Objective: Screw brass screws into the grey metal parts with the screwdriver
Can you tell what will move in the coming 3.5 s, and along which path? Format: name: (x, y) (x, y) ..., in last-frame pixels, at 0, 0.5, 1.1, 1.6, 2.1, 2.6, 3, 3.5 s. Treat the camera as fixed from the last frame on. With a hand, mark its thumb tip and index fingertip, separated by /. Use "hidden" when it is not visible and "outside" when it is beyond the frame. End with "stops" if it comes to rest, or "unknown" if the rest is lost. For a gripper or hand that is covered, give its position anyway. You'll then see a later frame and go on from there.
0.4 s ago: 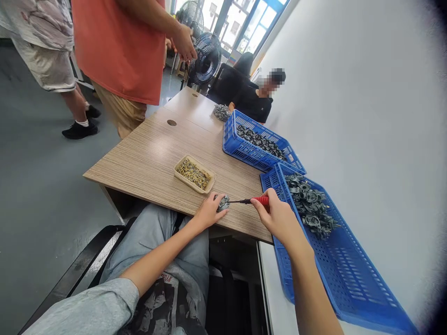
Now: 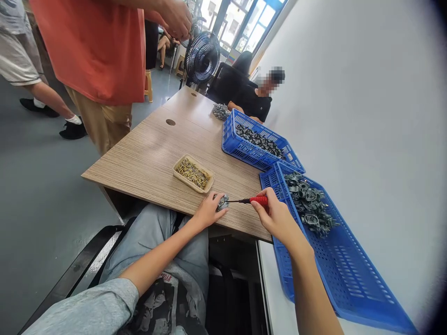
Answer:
red-handled screwdriver: (251, 200) (251, 201) (252, 201) (251, 200) (261, 195) (253, 205) (233, 213) (248, 205)
grey metal part: (223, 202) (223, 202) (223, 202) (223, 202) (224, 202) (225, 202) (226, 203) (243, 193)
left hand: (227, 209)/(227, 195) (227, 209)/(227, 195) (227, 209)/(227, 195) (227, 209)/(227, 195) (227, 209)/(227, 198) (224, 206)/(226, 199) (221, 203)/(229, 197) (222, 201)/(228, 192)
right hand: (253, 201)/(257, 202) (254, 201)/(259, 203) (253, 201)/(259, 202) (251, 202)/(255, 201) (266, 194)/(270, 197) (257, 202)/(258, 208) (237, 217)/(234, 221) (251, 207)/(245, 211)

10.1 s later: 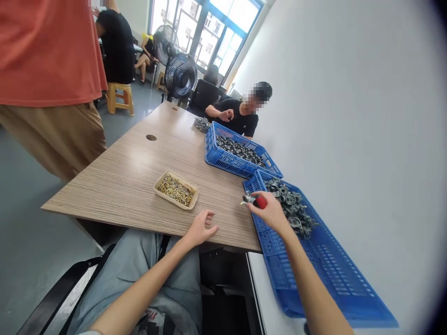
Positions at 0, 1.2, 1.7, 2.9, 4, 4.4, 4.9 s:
red-handled screwdriver: (259, 201) (229, 234) (239, 237) stops
grey metal part: (248, 199) (217, 218) stops
left hand: (218, 227)/(216, 216) (220, 231)/(217, 207) (174, 187)/(178, 188) (166, 193)/(167, 194) outside (215, 226)/(217, 226) (217, 216)/(219, 217)
right hand: (248, 203)/(252, 196) (224, 230)/(230, 216) (234, 234)/(235, 231) stops

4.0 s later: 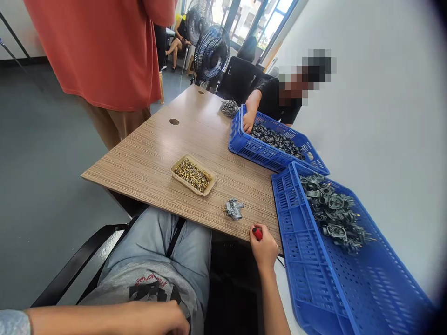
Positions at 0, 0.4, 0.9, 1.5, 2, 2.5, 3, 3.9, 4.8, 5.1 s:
red-handled screwdriver: (258, 234) (258, 233) (257, 233) (258, 233) (257, 233) (258, 234) (286, 243) (259, 236) stops
left hand: outside (228, 215)/(230, 216) (232, 206)/(234, 207) (235, 208)/(236, 208) (238, 212)/(236, 212) (235, 220)/(231, 213) (230, 216)/(232, 212) stops
right hand: (252, 227)/(255, 227) (252, 227)/(255, 227) (253, 228)/(255, 227) (253, 228)/(255, 227) (252, 228)/(255, 227) (253, 227)/(255, 227) (300, 238)/(284, 239) (262, 244)/(266, 237) stops

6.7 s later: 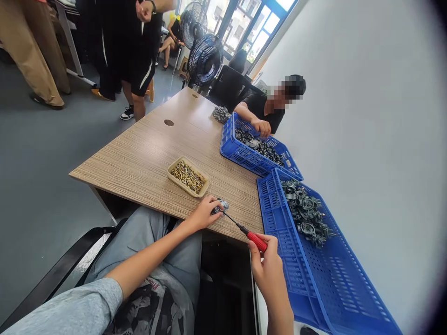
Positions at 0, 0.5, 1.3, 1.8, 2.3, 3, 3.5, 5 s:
left hand: (222, 214)/(224, 210) (222, 213)/(224, 208) (221, 212)/(225, 205) (220, 212)/(222, 193) stops

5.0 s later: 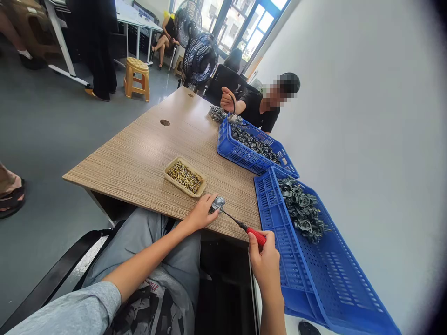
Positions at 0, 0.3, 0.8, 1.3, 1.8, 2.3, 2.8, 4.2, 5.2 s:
red-handled screwdriver: (247, 229) (246, 229) (247, 229) (247, 228) (248, 229) (248, 229) (247, 228) (247, 228) (241, 241)
right hand: (251, 233)/(255, 236) (250, 236)/(254, 232) (250, 234)/(254, 234) (251, 233)/(255, 236) (251, 232)/(255, 236) (251, 232)/(255, 234) (251, 233)/(254, 233) (251, 231)/(255, 237) (243, 245)/(239, 254)

